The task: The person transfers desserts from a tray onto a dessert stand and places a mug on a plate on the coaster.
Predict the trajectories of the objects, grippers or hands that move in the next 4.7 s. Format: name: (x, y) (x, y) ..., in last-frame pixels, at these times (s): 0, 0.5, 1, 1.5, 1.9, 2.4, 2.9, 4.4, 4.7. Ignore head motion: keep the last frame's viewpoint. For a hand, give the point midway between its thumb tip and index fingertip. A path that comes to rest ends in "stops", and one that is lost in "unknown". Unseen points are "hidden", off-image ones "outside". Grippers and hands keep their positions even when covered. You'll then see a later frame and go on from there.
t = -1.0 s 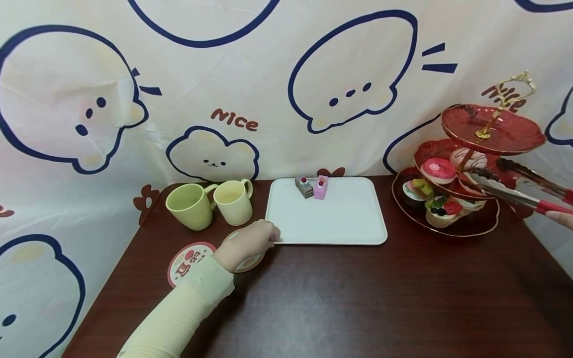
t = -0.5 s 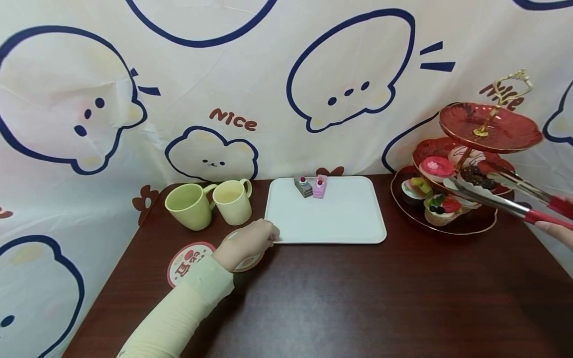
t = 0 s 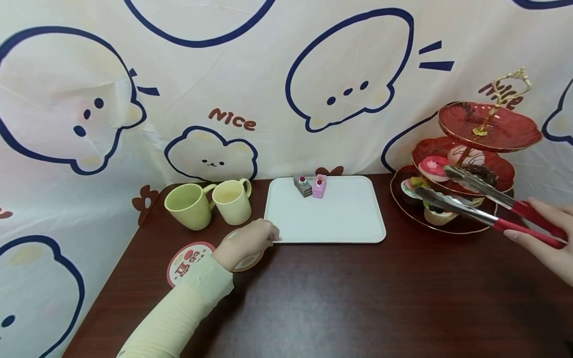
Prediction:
metal tongs with red handles: (495, 209) (439, 205) (391, 202) (367, 201) (356, 199) (350, 196) (368, 195) (348, 197) (347, 195)
right hand: (508, 206) (453, 213) (402, 210) (374, 209) (362, 205) (357, 202) (374, 201) (355, 202) (353, 201)

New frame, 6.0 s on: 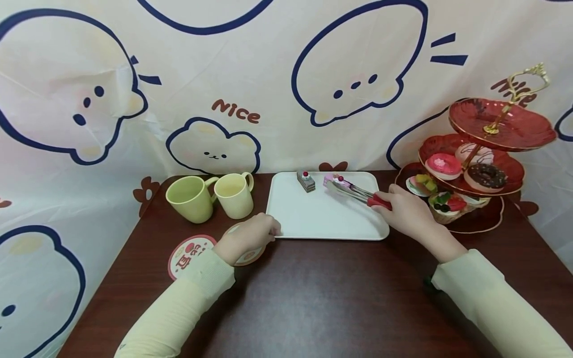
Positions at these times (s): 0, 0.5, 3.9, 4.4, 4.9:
metal tongs with red handles: (363, 194) (382, 193) hidden hidden (524, 142)
pink cake slice: (336, 183) (350, 178) hidden hidden (478, 123)
right hand: (371, 201) (391, 198) unknown

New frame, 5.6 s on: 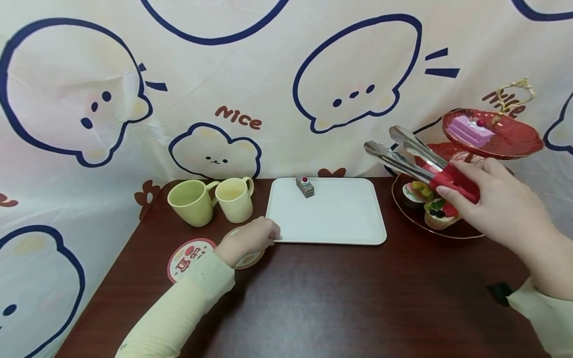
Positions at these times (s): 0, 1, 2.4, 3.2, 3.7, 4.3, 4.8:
metal tongs with red handles: (432, 171) (359, 192) (322, 199) (320, 196) (324, 194) (344, 190) (369, 190)
chocolate cake slice: (305, 187) (305, 187) (305, 187) (304, 185) (306, 186) (320, 180) (340, 179)
right hand: (442, 179) (363, 198) (326, 205) (326, 204) (329, 201) (350, 195) (376, 195)

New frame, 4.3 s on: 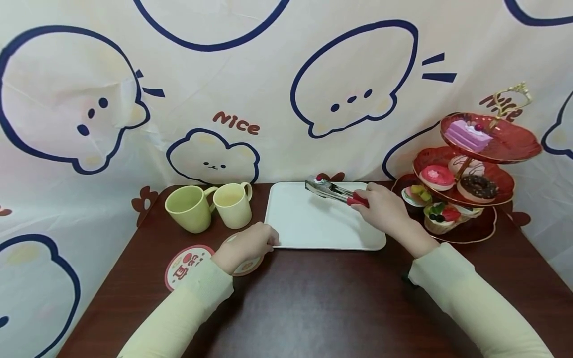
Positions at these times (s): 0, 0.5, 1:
metal tongs with red handles: (343, 194) (368, 194) (398, 193)
chocolate cake slice: (319, 185) (339, 183) (364, 180)
right hand: (349, 200) (375, 199) (406, 199)

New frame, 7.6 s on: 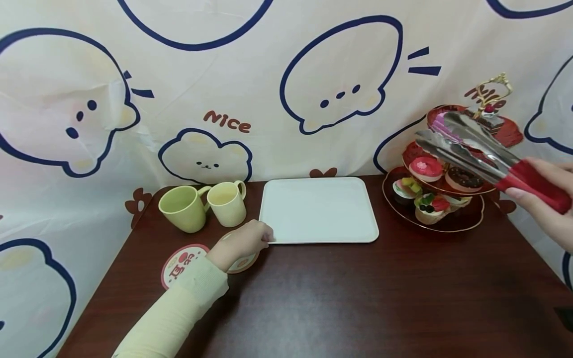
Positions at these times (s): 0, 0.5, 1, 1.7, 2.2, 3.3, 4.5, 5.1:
metal tongs with red handles: hidden (419, 176) (361, 187) (335, 201) (329, 206) stops
left hand: (262, 247) (261, 246) (259, 245) (261, 246) (262, 245) (255, 239) (216, 243) (222, 250)

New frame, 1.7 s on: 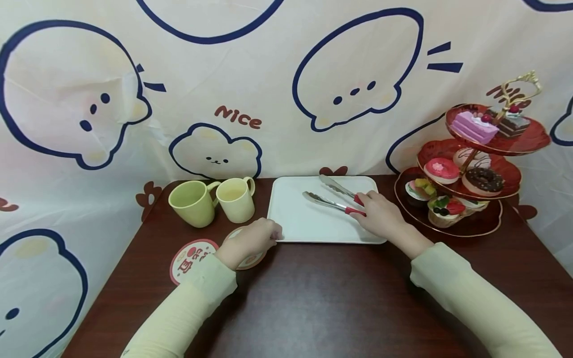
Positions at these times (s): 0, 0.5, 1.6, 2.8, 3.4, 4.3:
round coaster with orange rim and lettering: (246, 250) (246, 250) (246, 250) (244, 247) (247, 251) (264, 269)
left hand: (269, 243) (270, 242) (264, 236) (224, 239) (230, 246) (244, 265)
right hand: (349, 205) (343, 211) (350, 215) (272, 258) (267, 261) (289, 271)

